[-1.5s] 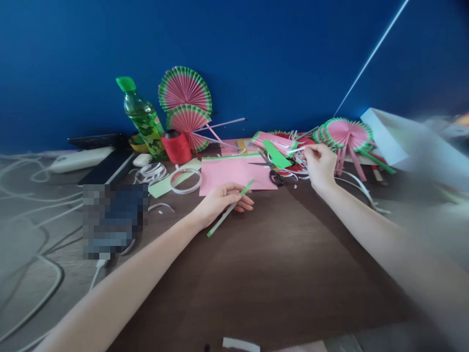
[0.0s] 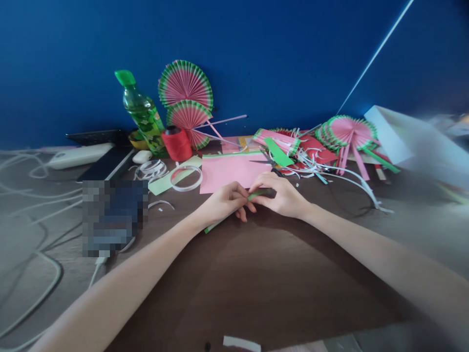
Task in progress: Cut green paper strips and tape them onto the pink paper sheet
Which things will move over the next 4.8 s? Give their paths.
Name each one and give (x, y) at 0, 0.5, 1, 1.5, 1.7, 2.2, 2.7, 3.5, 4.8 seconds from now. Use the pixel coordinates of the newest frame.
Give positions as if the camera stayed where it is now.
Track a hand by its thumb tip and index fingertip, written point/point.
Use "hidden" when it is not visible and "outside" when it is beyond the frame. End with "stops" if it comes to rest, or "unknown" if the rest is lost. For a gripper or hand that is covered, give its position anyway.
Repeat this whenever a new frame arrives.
narrow green paper strip: (229, 212) (229, 210) (232, 206) (241, 200) (245, 196) (233, 196) (256, 190) (252, 180) (253, 181)
left hand: (250, 201)/(246, 199) (250, 202)/(248, 200) (250, 200)/(245, 199) (250, 199)/(250, 198) (250, 200)/(252, 201) (246, 187)/(244, 192) (246, 190)/(248, 192) (243, 191)/(246, 196) (247, 193)/(250, 195)
right hand: (251, 199)/(251, 196) (254, 201)/(254, 202) (262, 191)/(257, 192) (271, 172)/(268, 171) (274, 164)/(272, 164) (261, 178)/(258, 189) (254, 182)/(258, 188) (253, 188)/(250, 188) (252, 189)/(252, 194)

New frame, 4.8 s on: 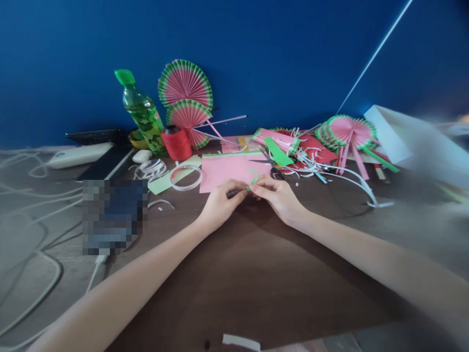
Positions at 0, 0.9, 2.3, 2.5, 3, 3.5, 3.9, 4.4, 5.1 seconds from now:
narrow green paper strip: (253, 180) (253, 181) (253, 181) (253, 183) (254, 182) (254, 182) (253, 180) (266, 164) (259, 175)
left hand: (246, 192)/(249, 194) (247, 192)/(248, 195) (243, 191)/(244, 195) (243, 190)/(243, 195) (244, 190)/(243, 197) (245, 191)/(245, 195) (243, 192)/(245, 195) (189, 162)/(192, 165) (244, 189)/(247, 197)
right hand: (252, 188)/(252, 194) (249, 190)/(251, 196) (251, 187)/(252, 193) (250, 188)/(252, 194) (249, 190)/(251, 196) (251, 187)/(252, 192) (258, 179)/(259, 182) (279, 156)/(282, 162) (257, 184)/(253, 186)

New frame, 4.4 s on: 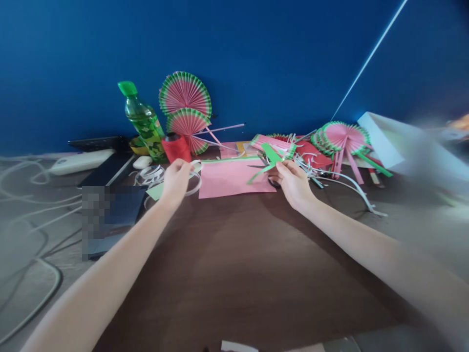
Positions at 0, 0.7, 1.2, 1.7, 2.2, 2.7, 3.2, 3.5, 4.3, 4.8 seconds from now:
narrow green paper strip: (264, 170) (257, 181) (241, 199) (244, 199) (246, 200) (241, 208) (242, 198) (242, 196) (241, 208) (241, 209)
pink paper sheet with green edging: (236, 177) (236, 177) (236, 177) (237, 184) (237, 190) stops
left hand: (189, 168)/(192, 172) (242, 195)/(246, 203) (226, 200)/(226, 205) (223, 200)/(223, 205) (227, 205)/(226, 211) (221, 211)/(224, 211) (213, 206)/(224, 193) (213, 205)/(221, 195) (211, 212)/(211, 211) (210, 214)/(210, 212)
right hand: (276, 163)/(279, 168) (254, 191)/(251, 192) (271, 181)/(256, 178) (264, 181)/(255, 184) (254, 190)/(254, 201) (259, 206)/(256, 205) (268, 197)/(270, 194) (271, 197)/(274, 195) (271, 205)/(278, 204) (269, 202)/(281, 203)

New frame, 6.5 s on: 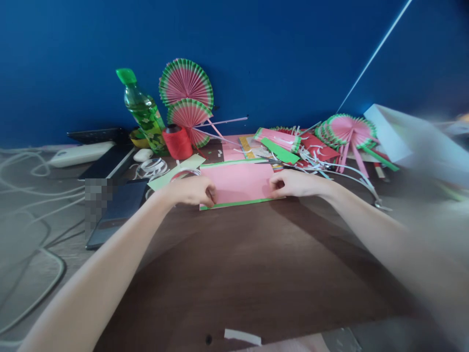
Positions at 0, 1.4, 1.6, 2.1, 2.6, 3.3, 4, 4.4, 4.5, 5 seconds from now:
left hand: (210, 206)/(213, 206) (208, 206)/(209, 204) (204, 208)/(207, 204) (203, 204)/(201, 205) (200, 205)/(197, 206) (214, 194)/(210, 196) (240, 196)/(248, 186) (239, 197)/(250, 187) (238, 198)/(252, 188) (237, 200)/(253, 190)

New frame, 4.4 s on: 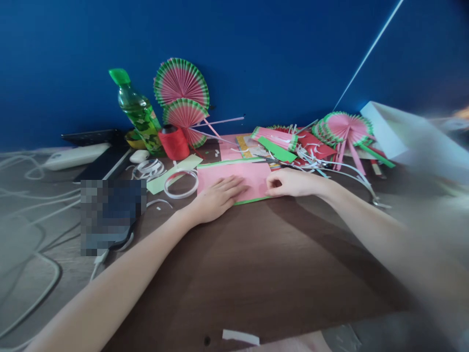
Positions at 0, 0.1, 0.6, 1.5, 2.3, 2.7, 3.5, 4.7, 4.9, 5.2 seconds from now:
left hand: (236, 198)/(247, 187) (236, 198)/(249, 187) (234, 200)/(251, 190) (236, 199)/(249, 187) (229, 202)/(249, 199) stops
right hand: (267, 194)/(277, 194) (267, 194)/(277, 194) (267, 189)/(274, 189) (268, 192)/(275, 191) (268, 193)/(275, 192) (269, 193)/(277, 191) (269, 195)/(278, 194) (274, 194)/(284, 188) (274, 192)/(288, 185) (270, 197)/(282, 190)

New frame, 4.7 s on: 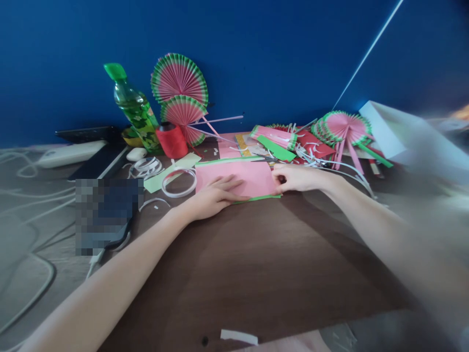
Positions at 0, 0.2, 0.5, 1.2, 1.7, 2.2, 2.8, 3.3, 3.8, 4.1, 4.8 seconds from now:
narrow green paper strip: (240, 200) (240, 200) (239, 201) (228, 203) (221, 203) stops
pink paper sheet with green edging: (235, 181) (235, 181) (236, 182) (227, 183) (222, 182) stops
left hand: (229, 200)/(248, 199) (228, 200)/(248, 199) (228, 200)/(248, 199) (241, 206)/(246, 187) (247, 206)/(253, 199) (249, 210)/(257, 202) (243, 192)/(246, 195) (253, 187)/(250, 194) (252, 185)/(248, 195) stops
right hand: (273, 193)/(283, 187) (273, 191)/(287, 184) (269, 196)/(281, 189) (271, 195)/(268, 187) (264, 207)/(263, 202) (263, 199)/(262, 200) (258, 190)/(255, 190) (256, 191)/(256, 193) (258, 190)/(261, 195) (259, 191)/(262, 195) (262, 194)/(264, 199)

